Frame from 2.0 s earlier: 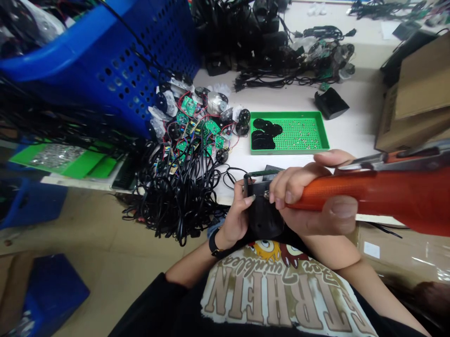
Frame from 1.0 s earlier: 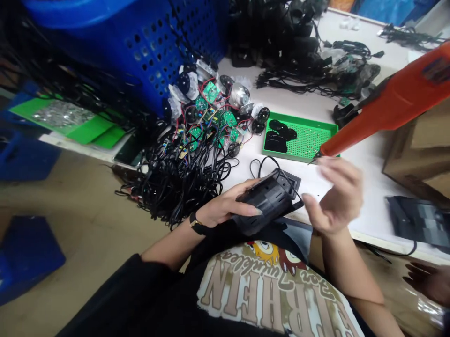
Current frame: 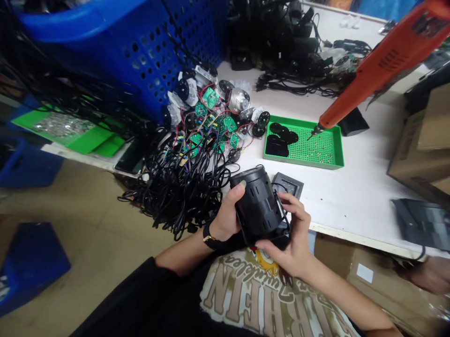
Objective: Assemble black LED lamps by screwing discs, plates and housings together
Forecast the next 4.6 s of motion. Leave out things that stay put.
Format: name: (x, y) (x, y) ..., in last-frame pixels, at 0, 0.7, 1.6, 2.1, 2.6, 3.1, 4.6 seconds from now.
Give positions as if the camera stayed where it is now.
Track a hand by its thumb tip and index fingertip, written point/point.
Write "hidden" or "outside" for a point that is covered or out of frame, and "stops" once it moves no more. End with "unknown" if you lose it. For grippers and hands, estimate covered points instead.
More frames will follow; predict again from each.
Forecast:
black housing half with lens: (250, 192) (257, 205) (262, 248) (255, 251) (249, 239) (252, 223) (262, 218)
black curved housing cover: (259, 206) (268, 212) (268, 265) (268, 267) (266, 256) (299, 239) (339, 202)
wired LED plate and motor module: hidden hidden hidden hidden hidden (253, 229) (262, 234)
left hand: (242, 183)/(261, 185) (255, 187)/(263, 181) (255, 238)/(265, 222) (245, 255)/(264, 227) (251, 234)/(262, 216) (239, 200)/(256, 198) (238, 213)/(265, 179)
right hand: (258, 241)/(283, 208) (268, 224)/(277, 184) (259, 245)/(274, 234) (254, 228)/(276, 237) (258, 222)/(274, 230) (295, 186)/(315, 203) (266, 219)/(282, 208)

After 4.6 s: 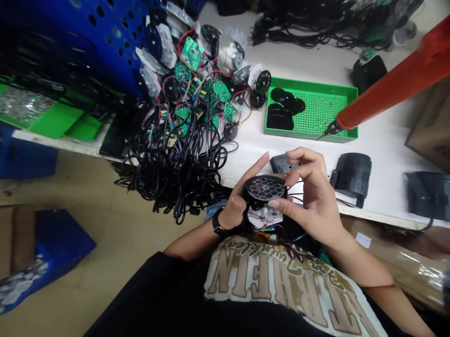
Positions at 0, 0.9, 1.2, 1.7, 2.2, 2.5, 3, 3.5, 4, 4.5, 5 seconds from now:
orange electric screwdriver: (397, 82) (397, 82) (397, 82) (397, 82) (397, 82) (397, 82) (397, 82) (397, 82) (397, 82) (397, 82) outside
black housing half with lens: (265, 201) (264, 204) (260, 188) (266, 179) (261, 165) (262, 160) (261, 154) stops
wired LED plate and motor module: (265, 217) (263, 221) (260, 194) (265, 185) (312, 164) (302, 171) (286, 187) (283, 184) (283, 176) (296, 177) (302, 173)
black pattern disc: hidden hidden hidden hidden hidden hidden (288, 178) (283, 174) (287, 169) (300, 170) (306, 167)
left hand: (237, 197)/(266, 156) (237, 190)/(264, 159) (240, 162)/(262, 155) (255, 153)/(266, 147) (255, 144)/(251, 129) (281, 181)/(284, 143) (284, 201)/(292, 167) (283, 194)/(290, 165) (286, 185)/(287, 156) (301, 192)/(295, 150) (307, 178)/(314, 152)
right hand: (269, 201)/(287, 188) (267, 210)/(281, 186) (272, 194)/(276, 196) (279, 180)/(279, 186) (322, 163)/(327, 168) (312, 178)/(317, 181) (296, 181)/(305, 173) (286, 176)/(297, 165) (294, 172)/(301, 162) (333, 155)/(349, 137) (360, 51)/outside

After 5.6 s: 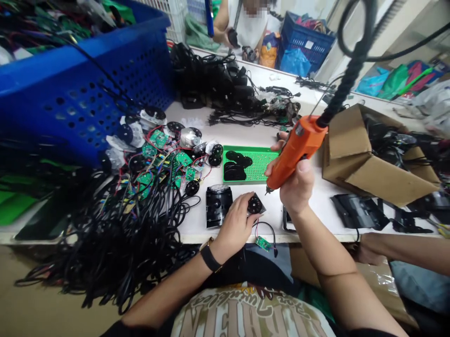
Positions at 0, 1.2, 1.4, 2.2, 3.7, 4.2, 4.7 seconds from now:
orange electric screwdriver: (295, 152) (312, 186) (310, 186) (315, 185) (333, 196) (339, 196) (332, 178)
left hand: (255, 212)/(255, 194) (259, 214)/(257, 195) (259, 214)/(256, 193) (260, 215)/(250, 185) (245, 214)/(257, 197) (244, 214)/(256, 206) (246, 213)/(257, 205)
right hand: (299, 164)/(284, 141) (284, 182)/(293, 168) (281, 181)/(289, 170) (284, 179)/(292, 161) (329, 203)/(305, 176) (332, 207)/(312, 180) (321, 189)/(306, 169)

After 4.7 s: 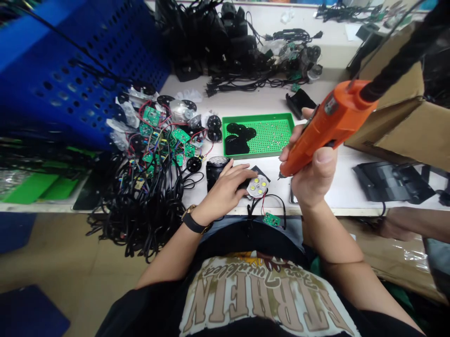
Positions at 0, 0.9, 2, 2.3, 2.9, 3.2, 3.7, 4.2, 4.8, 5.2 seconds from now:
orange electric screwdriver: (327, 129) (307, 140) (298, 140) (299, 138) (316, 131) (302, 148) (294, 150) (292, 150) (315, 97) (291, 92)
wired LED plate and motor module: (257, 186) (258, 190) (259, 188) (259, 188) (256, 179) (253, 176) (247, 172) (246, 172) (257, 180) (258, 179)
left hand: (246, 187)/(257, 178) (262, 196)/(268, 181) (261, 192)/(270, 180) (260, 193)/(269, 180) (263, 192)/(254, 162) (254, 191)/(247, 156) (245, 188)/(232, 159) (245, 186)/(234, 159) (262, 188)/(259, 174) (236, 149)/(235, 143)
right hand: (318, 152)/(305, 128) (318, 150)/(301, 123) (312, 146)/(299, 120) (304, 147)/(296, 121) (265, 159)/(283, 130) (260, 167)/(268, 143) (255, 167)/(260, 152) (254, 164)/(260, 151) (281, 102)/(287, 94) (300, 88)/(276, 70)

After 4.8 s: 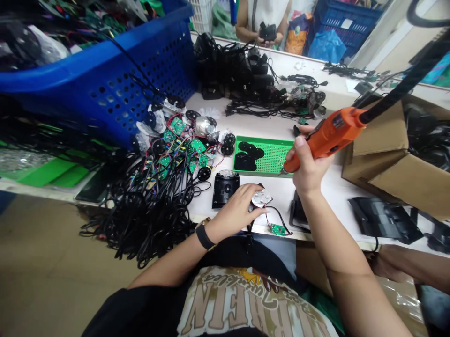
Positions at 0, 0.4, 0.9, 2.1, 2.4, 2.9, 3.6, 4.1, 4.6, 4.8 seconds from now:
orange electric screwdriver: (325, 139) (304, 130) (303, 132) (299, 136) (340, 136) (357, 165) (341, 164) (329, 163) (324, 161) (333, 158)
black pattern disc: hidden hidden hidden (254, 183) (255, 192) (264, 196) stops
left hand: (266, 206)/(265, 192) (245, 166)/(245, 160) (244, 160)/(245, 158) (251, 180)/(255, 172) (260, 202)/(259, 184) (270, 204)/(270, 187) (270, 205)/(268, 186) (268, 205)/(270, 188) (267, 204)/(271, 189) (270, 208)/(269, 185)
right hand: (297, 138)/(301, 131) (313, 129)/(293, 111) (312, 134)/(292, 120) (280, 132)/(287, 128) (309, 137)/(314, 129) (322, 165)/(325, 150) (306, 164)/(308, 149) (295, 162)/(298, 153) (287, 163)/(288, 148) (296, 156)/(304, 136)

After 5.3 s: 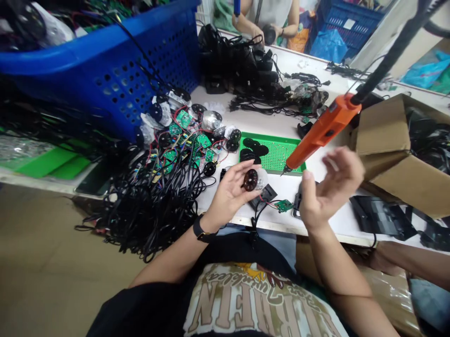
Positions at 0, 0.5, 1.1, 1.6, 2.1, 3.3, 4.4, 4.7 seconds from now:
black housing half with lens: (225, 177) (225, 177) (225, 177) (225, 177) (234, 185) (235, 199) stops
wired LED plate and motor module: (257, 180) (245, 198) (240, 214) (258, 210) (352, 208) (240, 192) (236, 193) (235, 193)
black pattern disc: (250, 180) hidden hidden (259, 204) (363, 189) hidden hidden hidden
left hand: (261, 190)/(254, 162) (237, 192)/(248, 186) (232, 205)/(241, 208) (219, 192)/(225, 184) (233, 191)/(222, 171) (224, 185)/(238, 183) stops
right hand: (297, 171)/(323, 146) (263, 206)/(254, 198) (252, 213)/(249, 201) (270, 220)/(264, 229) (343, 199)/(336, 188) (253, 192)/(256, 195) (246, 191)/(249, 196) (245, 191)/(248, 195)

